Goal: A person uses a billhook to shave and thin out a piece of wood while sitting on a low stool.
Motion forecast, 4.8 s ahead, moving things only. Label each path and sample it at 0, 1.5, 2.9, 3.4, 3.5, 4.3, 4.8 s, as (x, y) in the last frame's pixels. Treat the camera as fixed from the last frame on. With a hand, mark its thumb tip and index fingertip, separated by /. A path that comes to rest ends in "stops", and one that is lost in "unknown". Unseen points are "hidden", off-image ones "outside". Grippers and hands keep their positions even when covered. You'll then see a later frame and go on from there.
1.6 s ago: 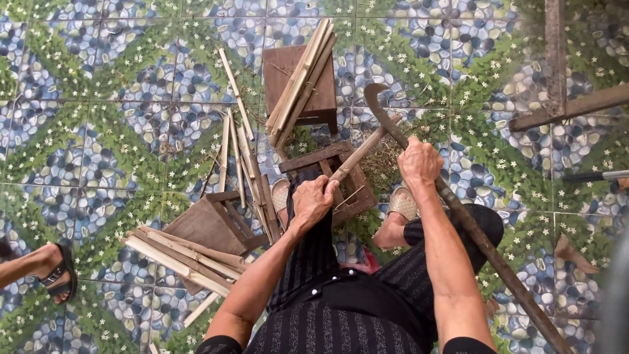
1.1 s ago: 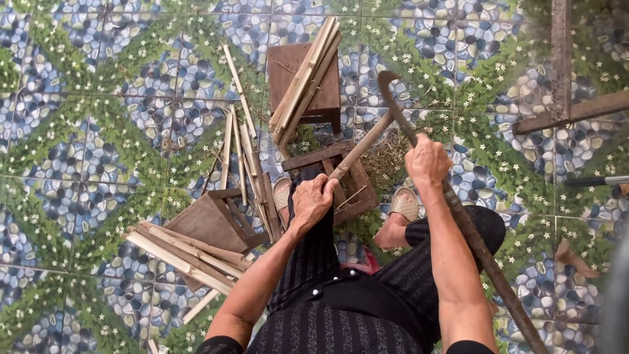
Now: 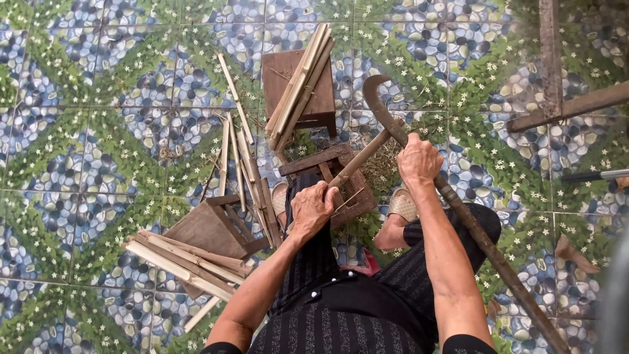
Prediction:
long-handled billhook: (454, 202) (463, 198) (462, 226) (459, 227) (457, 232) (456, 229) (442, 232)
split bamboo strip: (354, 164) (360, 155) (367, 162) (361, 158) (362, 160) (369, 167) (365, 164)
right hand: (409, 150)/(410, 149) (434, 139)/(437, 144) (424, 162)/(427, 161) (400, 172)/(401, 169) (398, 170)/(396, 170) (418, 160)/(418, 162) (396, 182)/(401, 178)

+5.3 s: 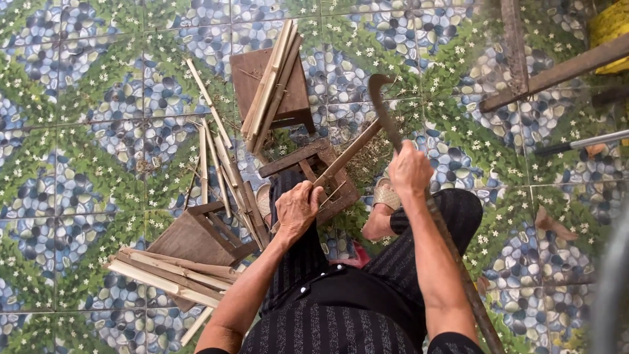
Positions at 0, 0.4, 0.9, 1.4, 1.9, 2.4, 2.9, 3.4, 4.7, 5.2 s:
long-handled billhook: (435, 214) (427, 212) (424, 220) (443, 211) (417, 232) (436, 220) (420, 230) (423, 229) (428, 210) (432, 204)
right hand: (396, 154)/(400, 153) (389, 158)/(386, 159) (382, 169)/(384, 173) (413, 150)/(415, 154) (367, 192)/(368, 185) (405, 159)/(409, 157) (365, 182)/(363, 181) (381, 170)/(384, 170) (383, 157)/(383, 157) (386, 151)/(383, 151)

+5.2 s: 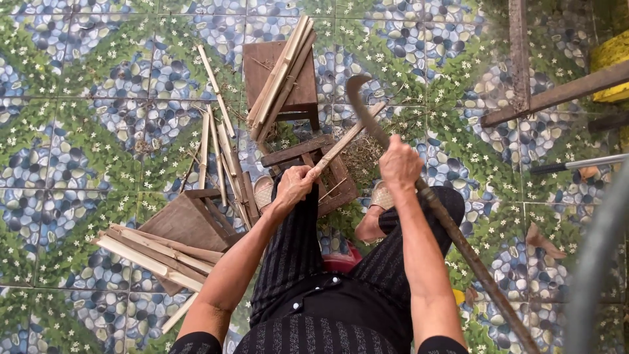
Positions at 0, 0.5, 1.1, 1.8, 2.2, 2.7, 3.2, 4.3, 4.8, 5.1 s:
long-handled billhook: (433, 204) (433, 215) (442, 211) (441, 203) (444, 199) (443, 193) (437, 193) (441, 193) (433, 205) (438, 198)
right hand: (392, 148)/(389, 148) (375, 170)/(372, 172) (366, 176)/(376, 175) (383, 156)/(386, 156) (389, 155)/(391, 156) (396, 143)/(398, 143) (391, 146)/(392, 148) (391, 147)/(393, 149) (376, 165)/(379, 174) (388, 153)/(390, 155)

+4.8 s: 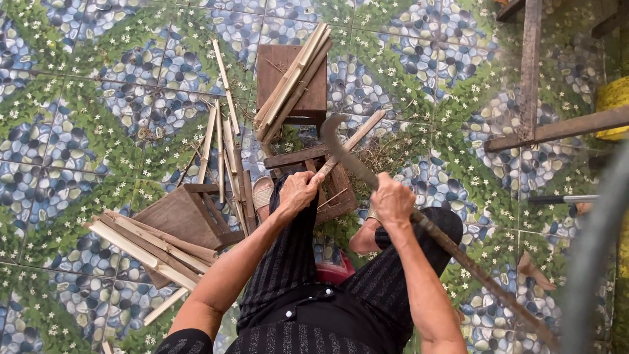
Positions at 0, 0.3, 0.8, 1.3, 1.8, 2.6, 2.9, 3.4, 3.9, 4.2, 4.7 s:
long-handled billhook: (430, 228) (436, 222) (441, 225) (441, 221) (442, 219) (447, 214) (446, 212) (452, 199) (432, 226) (436, 237) (428, 237)
split bamboo strip: (345, 149) (345, 156) (345, 161) (349, 159) (350, 164) (351, 151) (351, 150) (354, 148) (350, 155) (357, 153) (358, 157)
left hand: (322, 173)/(317, 189) (321, 179)/(315, 192) (325, 180)/(318, 192) (325, 183)/(317, 193) (326, 185)/(317, 194) (325, 181)/(315, 190) (326, 180)/(317, 188) (327, 181)/(318, 188) (327, 183)/(318, 187) stops
right hand: (378, 182)/(380, 190) (392, 171)/(393, 173) (396, 166)/(398, 167) (408, 161)/(410, 166) (392, 172)/(396, 172) (406, 144)/(414, 156) (402, 152)/(411, 160) (422, 150)/(431, 149) (378, 179)/(392, 166) (380, 177)/(394, 166) (377, 180)/(391, 173)

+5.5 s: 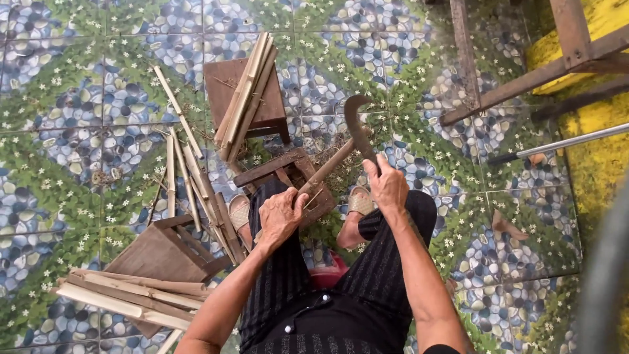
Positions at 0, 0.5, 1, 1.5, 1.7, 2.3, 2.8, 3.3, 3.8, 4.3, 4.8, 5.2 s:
long-handled billhook: (411, 226) (405, 234) (404, 233) (415, 209) (407, 226) (412, 214) (415, 217) (402, 228) (412, 209) (398, 222) (400, 224) (408, 210)
split bamboo strip: (329, 166) (329, 164) (328, 163) (327, 162) (326, 161) (325, 161) (322, 166) (315, 151) (317, 155) (308, 153) (317, 157) (316, 165)
left hand: (305, 195)/(295, 204) (304, 194)/(295, 203) (307, 195)/(296, 202) (304, 195)/(294, 203) (306, 193)/(296, 201) (305, 196)/(294, 196) (306, 196)/(293, 200) (303, 183)/(291, 195) (298, 188)/(290, 203) stops
right hand: (361, 162)/(372, 158) (340, 185)/(350, 175) (346, 181)/(355, 172) (377, 148)/(388, 146) (350, 175)/(359, 165) (369, 155)/(379, 152) (360, 156)/(369, 156) (336, 185)/(345, 172) (375, 150)/(382, 149) (328, 182)/(337, 171) (323, 185)/(332, 174) (352, 152)/(361, 148)

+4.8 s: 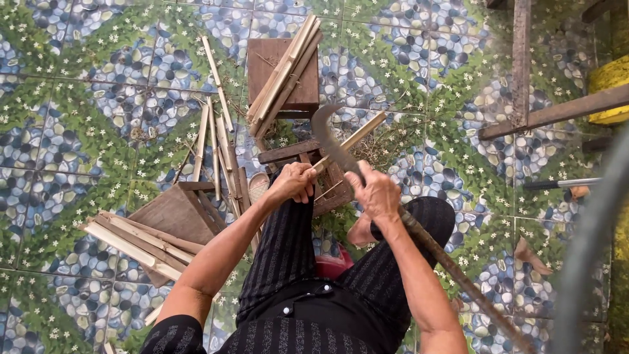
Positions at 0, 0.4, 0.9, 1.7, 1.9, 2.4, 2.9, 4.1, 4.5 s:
long-handled billhook: (416, 228) (427, 216) (430, 215) (419, 217) (409, 225) (418, 210) (409, 216) (402, 234) (403, 221)
right hand: (345, 175)/(356, 166) (380, 148)/(390, 146) (380, 146)/(390, 146) (372, 156)/(383, 153) (350, 175)/(360, 168) (382, 154)/(392, 151) (359, 169)/(369, 164) (349, 180)/(360, 169) (370, 165)/(381, 161)

